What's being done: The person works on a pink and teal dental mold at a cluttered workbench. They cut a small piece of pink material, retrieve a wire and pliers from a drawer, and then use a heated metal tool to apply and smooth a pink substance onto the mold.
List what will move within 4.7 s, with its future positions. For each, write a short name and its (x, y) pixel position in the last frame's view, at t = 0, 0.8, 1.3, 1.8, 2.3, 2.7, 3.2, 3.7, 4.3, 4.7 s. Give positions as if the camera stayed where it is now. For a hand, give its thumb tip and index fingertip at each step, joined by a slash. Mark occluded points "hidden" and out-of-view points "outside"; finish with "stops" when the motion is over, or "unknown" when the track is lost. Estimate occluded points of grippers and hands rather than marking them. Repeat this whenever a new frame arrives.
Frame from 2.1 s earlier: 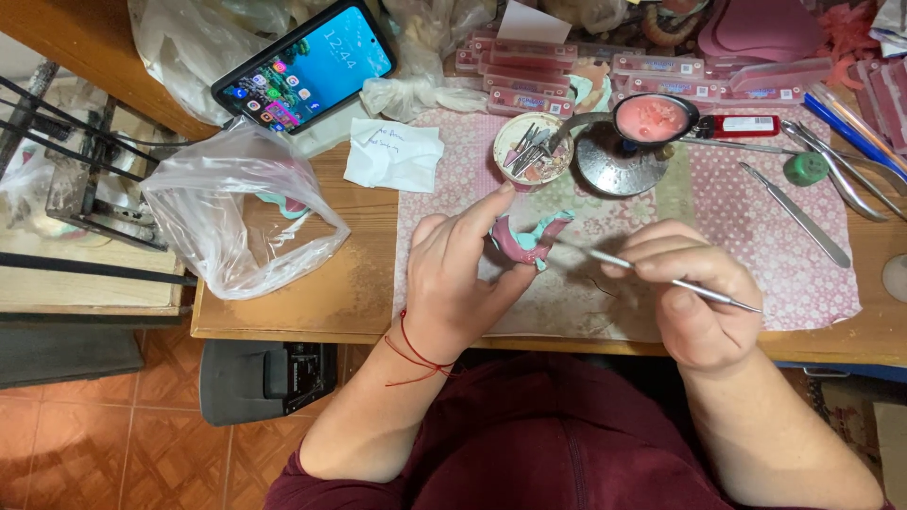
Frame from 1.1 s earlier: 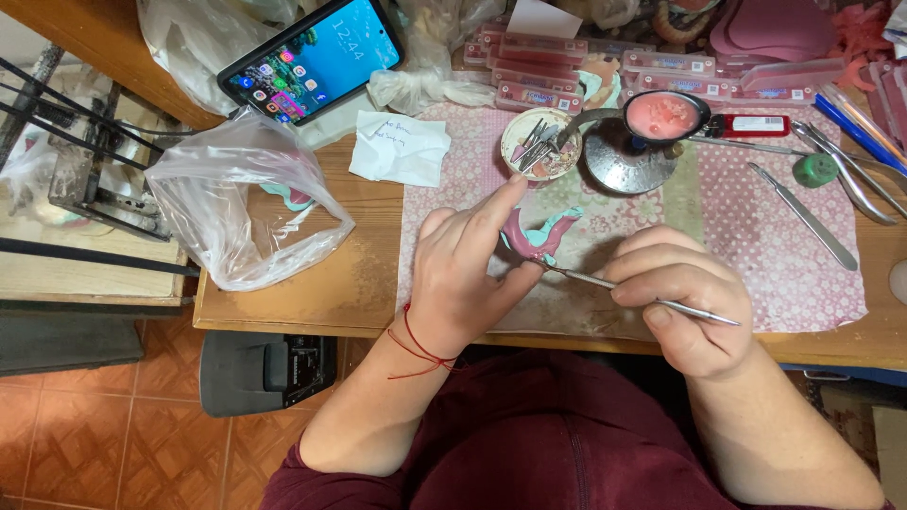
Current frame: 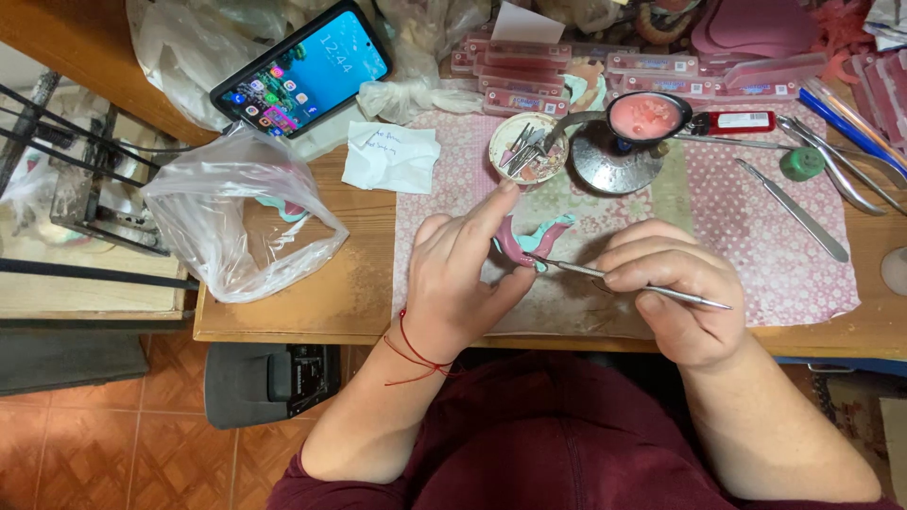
pink and teal dental mold: (530, 244) (534, 247) (533, 248) (530, 249) (524, 246) (365, 285) (273, 245) (283, 252) (248, 257) (236, 256)
silver wax knife with broad blade: (628, 282) (635, 276) (631, 288) (646, 281) (791, 213) (742, 217) (693, 221) (692, 199) (692, 215) (692, 215)
left hand: (518, 258)/(510, 194) (519, 265)/(519, 192) (515, 270)/(518, 190) (514, 268)/(514, 192) (519, 275)/(509, 196) (364, 309)/(320, 256) (304, 279)/(234, 225) (305, 277)/(231, 228) (281, 278)/(215, 238) (280, 261)/(212, 248)
right hand: (641, 298)/(611, 285) (652, 289)/(616, 282) (638, 303)/(606, 294) (660, 293)/(624, 285) (767, 207)/(749, 185) (712, 234)/(698, 241) (707, 224)/(700, 214) (697, 213)/(691, 196) (839, 250)/(827, 246) (855, 188)/(874, 167)

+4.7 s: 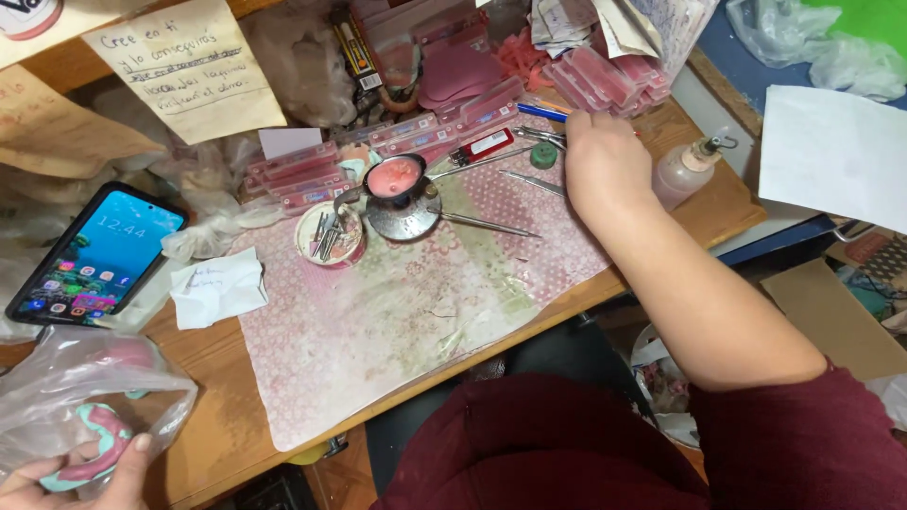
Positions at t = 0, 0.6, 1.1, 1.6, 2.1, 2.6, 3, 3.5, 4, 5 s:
pink and teal dental mold: (94, 453) (206, 427) (385, 356) (385, 357) (381, 359) (381, 359) (381, 359) (381, 359) (388, 357) (369, 343)
thin metal wax spatula: hidden (549, 162) (471, 188) (443, 213) (438, 228) (520, 244) (494, 239) (503, 228) (501, 235) (497, 234)
round metal alcohol burner: (402, 211) (402, 211) (402, 211) (398, 211) (398, 221) (422, 230) stops
left hand: (145, 435)/(54, 460) (250, 430)/(166, 411) (401, 391)/(361, 331) (397, 408)/(347, 337) (395, 411)/(345, 340) (272, 350)/(263, 335) (263, 316)/(239, 275) (283, 345)/(272, 312) (388, 389)/(367, 319) (379, 369)/(346, 304)
right hand: (583, 158)/(584, 140) (552, 154)/(540, 117) (429, 235)/(460, 192) (404, 250)/(436, 194) (404, 270)/(434, 203) (487, 215)/(469, 197) (476, 229)/(457, 226) (487, 219)/(475, 216) (485, 222)/(473, 222) (483, 222)/(471, 225)

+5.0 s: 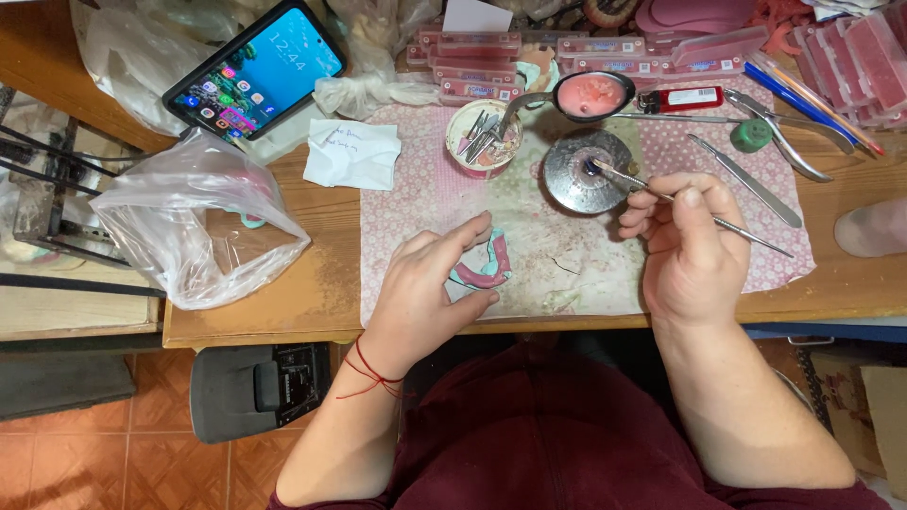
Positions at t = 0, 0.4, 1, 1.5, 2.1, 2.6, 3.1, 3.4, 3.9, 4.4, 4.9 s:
thin metal wax spatula: (692, 210) (691, 209) (690, 210) (693, 212) (590, 298) (598, 302) (596, 302) (645, 277) (676, 229) (672, 227) (603, 314)
left hand: (491, 298)/(487, 221) (490, 296)/(487, 221) (491, 295)/(486, 220) (490, 294)/(488, 223) (491, 297)/(489, 224) (493, 295)/(489, 222) (490, 296)/(489, 225) (489, 296)/(484, 223) (447, 317)/(481, 224) (473, 314)/(475, 218) (477, 305)/(468, 245)
right hand: (685, 190)/(661, 188) (684, 189)/(661, 187) (685, 189)/(660, 189) (689, 193)/(662, 191) (563, 281)/(546, 284) (576, 286)/(560, 291) (574, 290)/(556, 297) (627, 255)/(592, 255) (669, 219)/(648, 198) (667, 219)/(646, 196) (577, 306)/(560, 302)

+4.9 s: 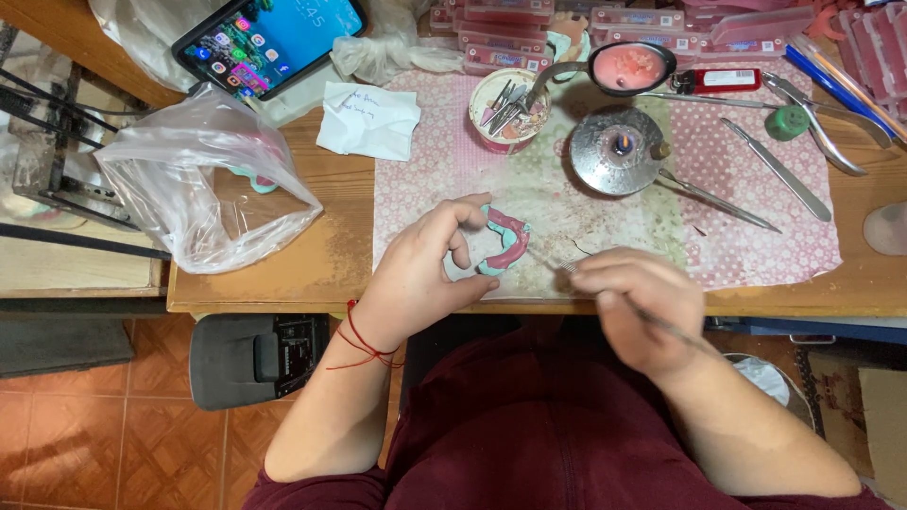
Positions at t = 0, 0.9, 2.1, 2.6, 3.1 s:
pink and teal dental mold: (505, 242) (504, 243) (501, 247) (495, 254) (212, 236)
thin metal wax spatula: (624, 300) (601, 316) (757, 314) hidden hidden
left hand: (491, 285)/(485, 223) (492, 282)/(480, 263) (489, 288)/(478, 275) (489, 292)/(472, 271) (256, 265)/(210, 252)
right hand: (597, 290)/(579, 286) (574, 308)/(555, 300) (796, 447)/(729, 256) (842, 132)/(856, 114) (655, 219)/(641, 196)

